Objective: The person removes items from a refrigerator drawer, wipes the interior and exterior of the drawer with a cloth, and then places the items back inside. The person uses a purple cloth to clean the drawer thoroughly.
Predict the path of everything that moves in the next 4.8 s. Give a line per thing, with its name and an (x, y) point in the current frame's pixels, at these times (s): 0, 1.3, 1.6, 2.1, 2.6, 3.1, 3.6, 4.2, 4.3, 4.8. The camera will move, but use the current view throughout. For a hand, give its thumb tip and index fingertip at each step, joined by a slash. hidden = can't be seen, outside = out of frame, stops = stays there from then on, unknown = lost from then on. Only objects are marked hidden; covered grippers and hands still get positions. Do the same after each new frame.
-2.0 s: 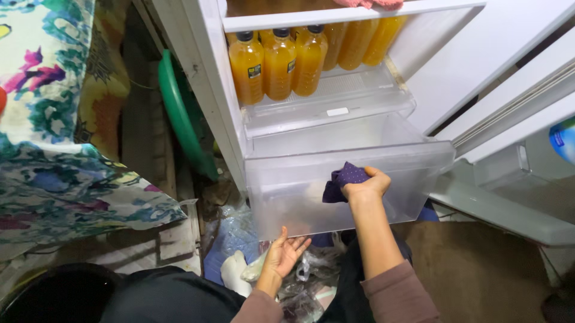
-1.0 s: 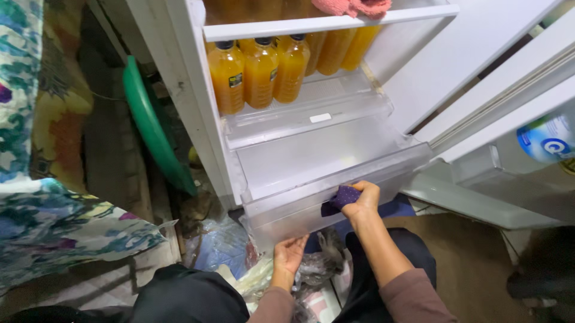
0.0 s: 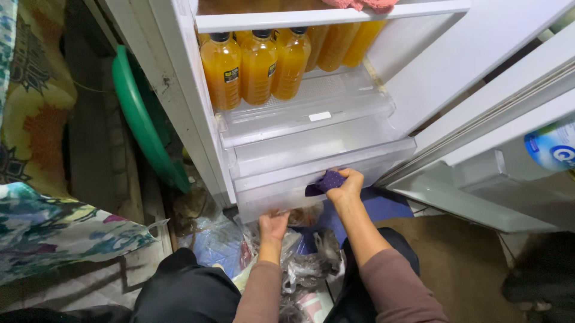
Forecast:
clear plastic fridge drawer: (319, 175) (374, 178) (374, 178) (374, 178) (374, 178) (374, 178) (374, 178) (374, 178) (374, 178) (318, 164)
purple dotted cloth: (325, 183) (388, 173) (430, 176) (424, 177) (326, 162) (348, 130) (290, 191) (321, 193) (329, 195) (321, 187)
bag of cabbage and carrot: (305, 214) (312, 202) (312, 211) (319, 216) (319, 202) (320, 175) (302, 150) (261, 121) (266, 117) (282, 125)
left hand: (269, 202)/(274, 196) (315, 210)/(304, 197) (318, 209)/(300, 191) (310, 215)/(306, 206) (305, 192)/(311, 179) (295, 151)/(298, 140) (287, 156)/(306, 140) (227, 107)/(234, 101) (230, 103)/(230, 99) (260, 111)/(248, 110)
right hand: (342, 170)/(343, 171) (398, 160)/(389, 157) (451, 166)/(432, 155) (451, 154)/(428, 154) (331, 192)/(337, 166) (354, 138)/(324, 137) (297, 209)/(310, 179) (323, 169)/(328, 170) (323, 173)/(327, 154) (310, 173)/(313, 150)

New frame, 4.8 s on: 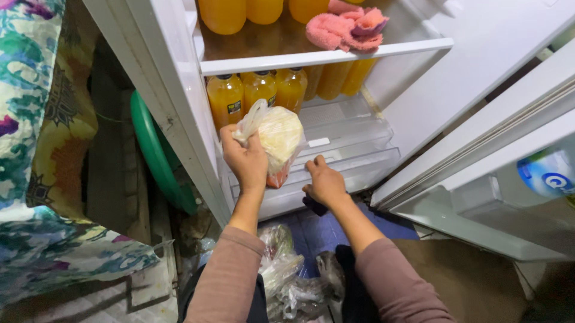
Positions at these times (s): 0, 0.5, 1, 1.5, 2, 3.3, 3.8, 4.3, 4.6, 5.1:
clear plastic fridge drawer: (304, 179) (311, 191) (313, 191) (312, 183) (312, 183) (315, 189) stops
purple dotted cloth: (314, 203) (328, 224) (331, 225) (327, 222) (322, 209) (354, 232) (355, 212) (308, 185) (275, 174) (308, 181)
bag of cabbage and carrot: (274, 142) (291, 179) (296, 188) (278, 194) (272, 174) hidden hidden hidden hidden hidden
bag of green stalks: (276, 240) (276, 240) (276, 240) (276, 240) (276, 240) (269, 247) (280, 249) (317, 266) (325, 259) (292, 228)
left hand: (253, 129)/(241, 128) (291, 168)/(285, 152) (290, 181)/(289, 181) (271, 190)/(278, 184) (292, 202)/(279, 195) (269, 258)/(267, 251) (262, 226)/(264, 222) (297, 202)/(313, 207) (285, 192)/(303, 189) (270, 178)/(274, 169)
right hand: (305, 189)/(307, 166) (318, 211)/(320, 192) (319, 211)/(321, 194) (317, 209)/(319, 190) (314, 197)/(315, 176) (349, 213)/(361, 207) (362, 184)/(363, 183) (325, 186)/(322, 180) (338, 179)/(322, 174) (309, 210)/(307, 186)

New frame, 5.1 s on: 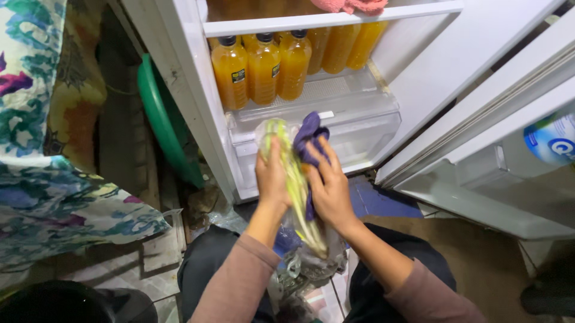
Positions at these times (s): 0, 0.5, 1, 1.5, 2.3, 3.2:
purple dotted cloth: (311, 142) (284, 193) (375, 151) (392, 164) (330, 163) (310, 154)
bag of green stalks: (295, 184) (301, 192) (304, 202) (276, 235) hidden (270, 227)
bag of brown produce: (310, 267) (310, 267) (310, 267) (310, 267) (310, 207) (267, 135)
left hand: (274, 140)/(279, 134) (280, 147)/(305, 152) (316, 184)/(314, 181) (282, 234)/(280, 224) (311, 186)/(315, 167) (260, 123)/(251, 102)
right hand: (311, 170)/(310, 147) (298, 221)/(292, 197) (394, 139)/(374, 136) (412, 154)/(390, 146) (325, 185)/(324, 168) (319, 137)/(311, 143)

